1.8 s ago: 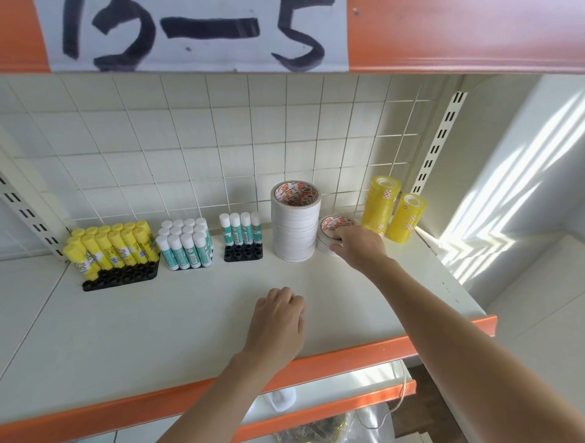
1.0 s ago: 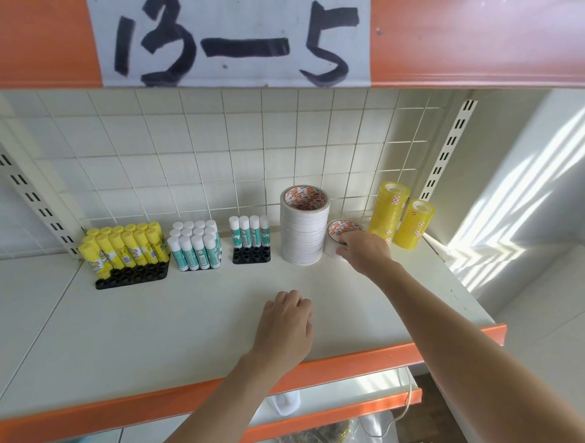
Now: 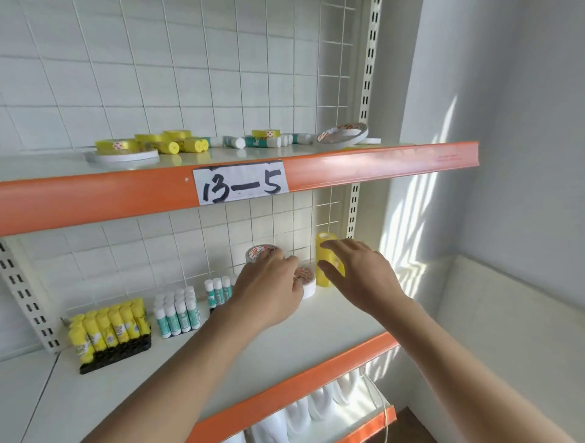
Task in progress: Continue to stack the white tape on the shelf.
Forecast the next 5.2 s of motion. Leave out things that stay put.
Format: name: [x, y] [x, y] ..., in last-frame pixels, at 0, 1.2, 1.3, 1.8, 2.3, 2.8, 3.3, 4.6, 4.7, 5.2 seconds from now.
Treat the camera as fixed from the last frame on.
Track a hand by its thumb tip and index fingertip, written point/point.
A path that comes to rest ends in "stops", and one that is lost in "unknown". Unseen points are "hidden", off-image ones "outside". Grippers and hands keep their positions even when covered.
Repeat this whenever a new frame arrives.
thin white tape roll: [342, 134] [360, 125] [359, 127] [336, 128] [308, 86] [291, 159] [250, 296] [294, 319] [297, 314] [311, 289]
thin white tape roll: hidden hidden hidden [351, 130] [343, 105] [366, 142] [331, 279] [315, 315] stops
left hand: [299, 272]/[296, 265] [355, 130]/[343, 137] [347, 136]/[338, 143] [328, 132]/[321, 134] [321, 103]/[311, 104] [305, 192]/[298, 193] [259, 330]/[258, 328] [287, 347]/[290, 340] [286, 344]/[293, 332] [287, 348]/[287, 341]
right hand: [320, 261]/[322, 243] [376, 128]/[366, 131] [378, 129]/[364, 130] [363, 128]/[352, 130] [351, 107]/[355, 114] [369, 172]/[376, 172] [335, 308]/[340, 308] [311, 330]/[306, 324] [312, 330]/[311, 323] [321, 306]/[324, 300]

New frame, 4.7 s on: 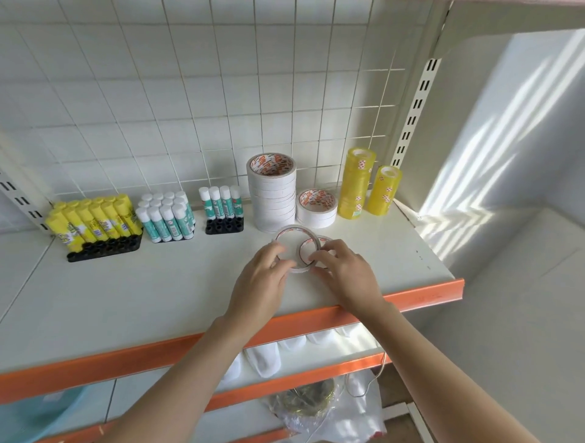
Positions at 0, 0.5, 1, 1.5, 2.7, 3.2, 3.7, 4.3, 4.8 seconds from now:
thin white tape roll: [296, 248] [321, 221] [319, 195] [315, 196] [314, 197] [314, 197] hidden hidden hidden
thin white tape roll: [319, 252] [319, 254] [319, 254] [319, 254] [317, 254] [324, 202] [317, 193] stops
left hand: [279, 278]/[289, 266] [279, 282]/[282, 274] [279, 284]/[282, 275] [274, 280]/[279, 278] stops
right hand: [313, 269]/[314, 260] [331, 242]/[336, 236] [328, 209]/[335, 203] [324, 209]/[330, 205] [315, 270]/[322, 264] [329, 223]/[336, 219] [319, 205]/[324, 203] [314, 205]/[321, 203] [313, 211]/[322, 206]

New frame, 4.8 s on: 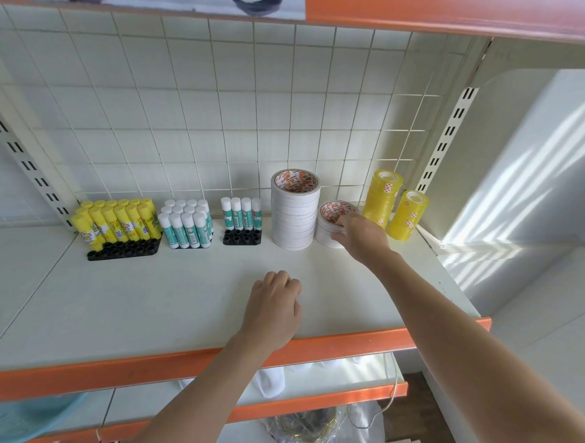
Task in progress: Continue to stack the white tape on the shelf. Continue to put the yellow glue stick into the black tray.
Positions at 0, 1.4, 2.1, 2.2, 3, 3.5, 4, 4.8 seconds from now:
yellow glue stick: hidden outside outside outside outside outside outside [110, 102]

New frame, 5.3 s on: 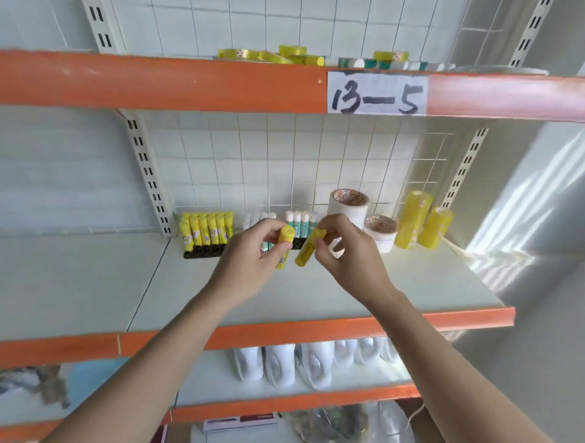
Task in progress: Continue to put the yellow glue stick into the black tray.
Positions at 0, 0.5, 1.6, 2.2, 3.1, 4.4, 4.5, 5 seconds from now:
yellow glue stick: [284, 247] [243, 269] [233, 268] [220, 265] [198, 238] [193, 238] stops
yellow glue stick: [310, 248] [278, 269] [262, 265] [242, 264] [245, 251] hidden hidden [244, 263]
left hand: [286, 242]/[291, 235] [246, 260]/[248, 255] [234, 278]/[231, 276] [222, 275]/[217, 270] [188, 299]/[189, 297] stops
right hand: [316, 239]/[320, 230] [281, 263]/[280, 258] [257, 260]/[260, 252] [229, 251]/[232, 246] [196, 228]/[200, 228] [211, 244]/[206, 237] [223, 248]/[218, 242] [240, 259]/[242, 249]

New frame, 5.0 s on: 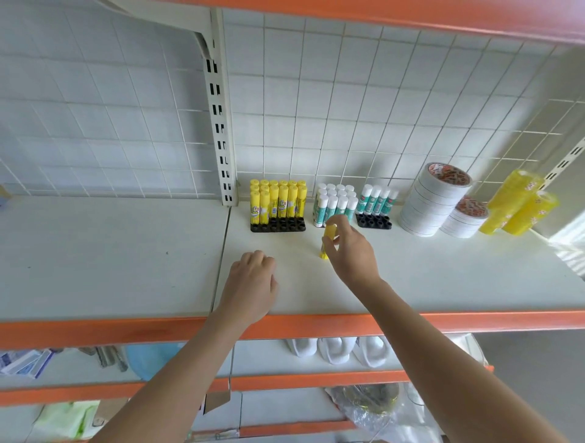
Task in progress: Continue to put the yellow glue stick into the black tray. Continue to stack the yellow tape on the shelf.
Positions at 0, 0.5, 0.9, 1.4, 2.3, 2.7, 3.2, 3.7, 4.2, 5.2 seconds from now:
yellow glue stick: [328, 241] [293, 211] [275, 207] stops
left hand: [267, 280]/[268, 276] [271, 271]/[272, 267] [270, 275]/[269, 269] [269, 280]/[267, 275] [273, 272]/[272, 264] [416, 231]/[405, 233] unknown
right hand: [325, 236]/[328, 226] [295, 206]/[298, 198] [278, 205]/[280, 197] [294, 210]/[279, 198] [313, 237]/[307, 208] [471, 229]/[462, 207] outside outside outside outside

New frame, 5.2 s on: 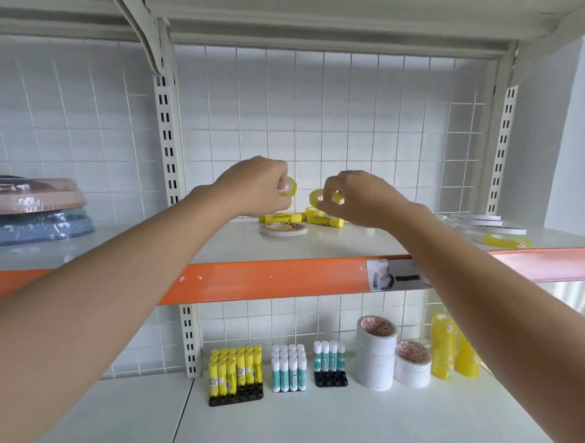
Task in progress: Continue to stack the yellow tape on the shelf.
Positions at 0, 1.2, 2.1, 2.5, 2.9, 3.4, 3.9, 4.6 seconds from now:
small yellow tape roll: [286, 186] [310, 400] [400, 412] [454, 412] [466, 407] stops
small yellow tape roll: [323, 199] [360, 376] [446, 417] [482, 414] [489, 409] [487, 409] [486, 341] [471, 333]
left hand: [287, 194]/[281, 186] [316, 423]/[305, 414] [401, 431]/[394, 422] [458, 422]/[453, 415] [474, 417]/[459, 395] [456, 432]/[446, 421] [461, 426]/[448, 422] [455, 431]/[448, 422]
right hand: [315, 200]/[326, 200] [358, 391]/[368, 384] [449, 434]/[453, 425] [491, 422]/[491, 416] [497, 417]/[494, 410] [493, 416]/[491, 409] [488, 349]/[490, 346] [472, 338]/[474, 335]

